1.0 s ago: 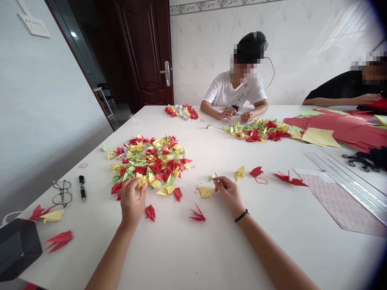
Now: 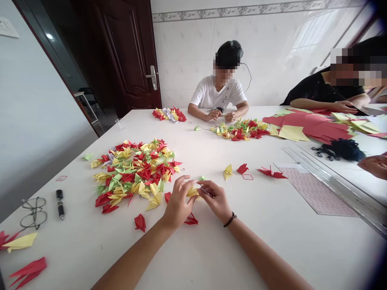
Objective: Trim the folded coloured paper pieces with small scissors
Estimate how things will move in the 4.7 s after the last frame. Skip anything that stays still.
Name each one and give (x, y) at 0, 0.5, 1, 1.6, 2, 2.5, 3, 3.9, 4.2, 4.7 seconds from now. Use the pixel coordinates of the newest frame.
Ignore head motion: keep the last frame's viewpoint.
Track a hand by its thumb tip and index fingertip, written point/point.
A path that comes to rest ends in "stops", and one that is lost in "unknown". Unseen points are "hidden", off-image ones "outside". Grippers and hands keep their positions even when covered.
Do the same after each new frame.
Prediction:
small scissors: (206, 191) (201, 196) (211, 186) (203, 192) (198, 194) (200, 197) (201, 194) (202, 196) (198, 199) (199, 196)
yellow folded paper crane: (192, 192) (189, 194) (200, 185) (191, 192) (185, 190) (185, 192) (185, 191) (190, 193) (190, 191) (192, 190)
left hand: (194, 193)/(196, 183) (191, 197)/(191, 183) (175, 182)/(173, 176) (186, 192)/(189, 190) (181, 189)/(184, 189) (183, 191)/(185, 192) (184, 191)/(187, 189) (184, 192)/(191, 188) (187, 192)/(192, 188) (192, 196)/(194, 186)
right hand: (198, 190)/(197, 186) (193, 195)/(194, 198) (205, 183)/(206, 190) (195, 193)/(196, 189) (195, 195)/(196, 197) (194, 198)/(199, 201) (196, 196)/(199, 200) (193, 198)/(195, 192) (199, 197)/(191, 195) (199, 195)/(192, 196)

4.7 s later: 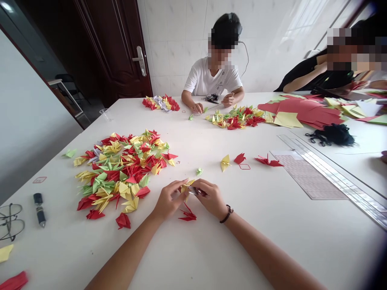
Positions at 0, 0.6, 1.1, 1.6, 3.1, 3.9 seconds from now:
small scissors: (196, 191) (200, 186) (200, 186) (199, 187) (199, 187) (200, 183)
yellow folded paper crane: (188, 184) (189, 185) (188, 184) (189, 184) (188, 187) (180, 186)
left hand: (189, 192)/(191, 180) (184, 186)/(186, 183) (187, 187)/(186, 183) (187, 189)/(187, 187) (186, 192)/(189, 188) (178, 185)/(180, 182)
right hand: (196, 190)/(188, 191) (191, 185)/(193, 189) (191, 186)/(193, 189) (190, 187)/(191, 189) (190, 188)/(192, 192) (192, 186)/(193, 179)

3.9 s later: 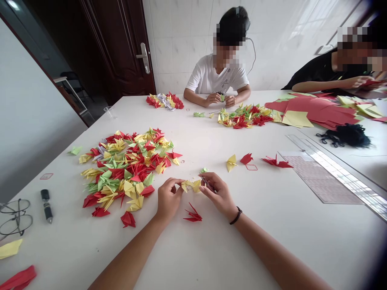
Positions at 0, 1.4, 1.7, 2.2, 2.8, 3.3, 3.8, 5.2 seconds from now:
small scissors: (206, 183) (199, 189) (199, 189) hidden hidden (203, 189) (203, 185) (200, 192)
yellow folded paper crane: (186, 185) (186, 184) (187, 184) (187, 184) (188, 184) (194, 184) (185, 180) (189, 185)
left hand: (183, 185)/(186, 182) (183, 184)/(186, 180) (182, 183)/(186, 181) (184, 184)/(186, 185) (185, 185)/(186, 185) (190, 188)/(192, 181) (187, 184)/(186, 183) (194, 191)/(186, 173)
right hand: (199, 186)/(199, 179) (195, 188)/(194, 194) (194, 188)/(198, 196) (193, 188)/(200, 195) (193, 188)/(196, 192) (196, 187)/(194, 181) (197, 185)/(195, 179) (192, 192)/(197, 193)

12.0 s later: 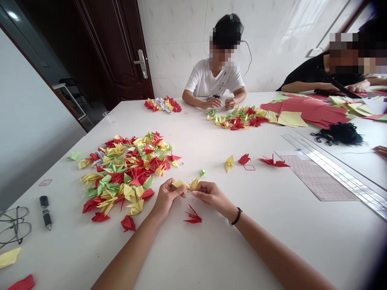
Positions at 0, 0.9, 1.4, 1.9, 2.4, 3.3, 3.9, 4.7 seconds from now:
small scissors: (195, 191) (197, 193) (198, 185) (198, 182) (198, 182) (195, 184) (193, 185) (193, 187)
left hand: (186, 186)/(179, 190) (192, 192)/(181, 193) (188, 186)/(181, 178) (185, 185)/(182, 185) (180, 185)/(179, 173) (181, 182)/(180, 178) (182, 184)/(181, 182) (181, 182)/(181, 182)
right hand: (191, 192)/(197, 196) (191, 194)/(194, 197) (195, 186)/(196, 188) (197, 184)/(198, 185) (197, 184)/(197, 185) (194, 186)/(194, 187) (193, 188)/(193, 188) (192, 190)/(193, 190)

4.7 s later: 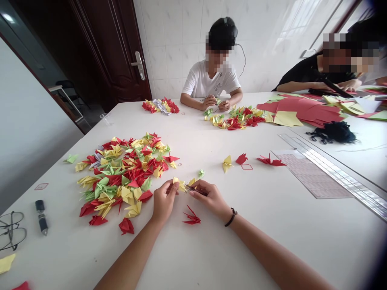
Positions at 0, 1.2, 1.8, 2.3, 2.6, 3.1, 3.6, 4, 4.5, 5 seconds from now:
small scissors: (190, 188) (194, 186) (214, 158) (195, 183) (194, 182) (190, 189) (199, 161) (198, 152) (201, 155) (201, 157)
yellow folded paper crane: (180, 184) (171, 180) (206, 161) (216, 154) (216, 154) (216, 154) (216, 154) hidden hidden hidden
yellow folded paper crane: (192, 181) (192, 181) (192, 181) (192, 181) (190, 181) (182, 192) (193, 174) (195, 171) (186, 173) (185, 175)
left hand: (178, 183)/(179, 183) (127, 244)/(126, 229) (130, 247)/(118, 231) (131, 246)/(120, 229) (131, 247)/(120, 231) (178, 200)/(172, 190) (190, 196)/(188, 189) (193, 172)/(197, 166) (185, 167)/(185, 154) (186, 168)/(183, 155)
right hand: (190, 191)/(191, 191) (187, 187)/(189, 185) (208, 161)/(210, 161) (195, 186)/(188, 177) (194, 184)/(187, 184) (180, 196)/(185, 193) (193, 171)/(199, 173) (196, 162)/(185, 157) (194, 165)/(188, 160) (191, 164)/(192, 164)

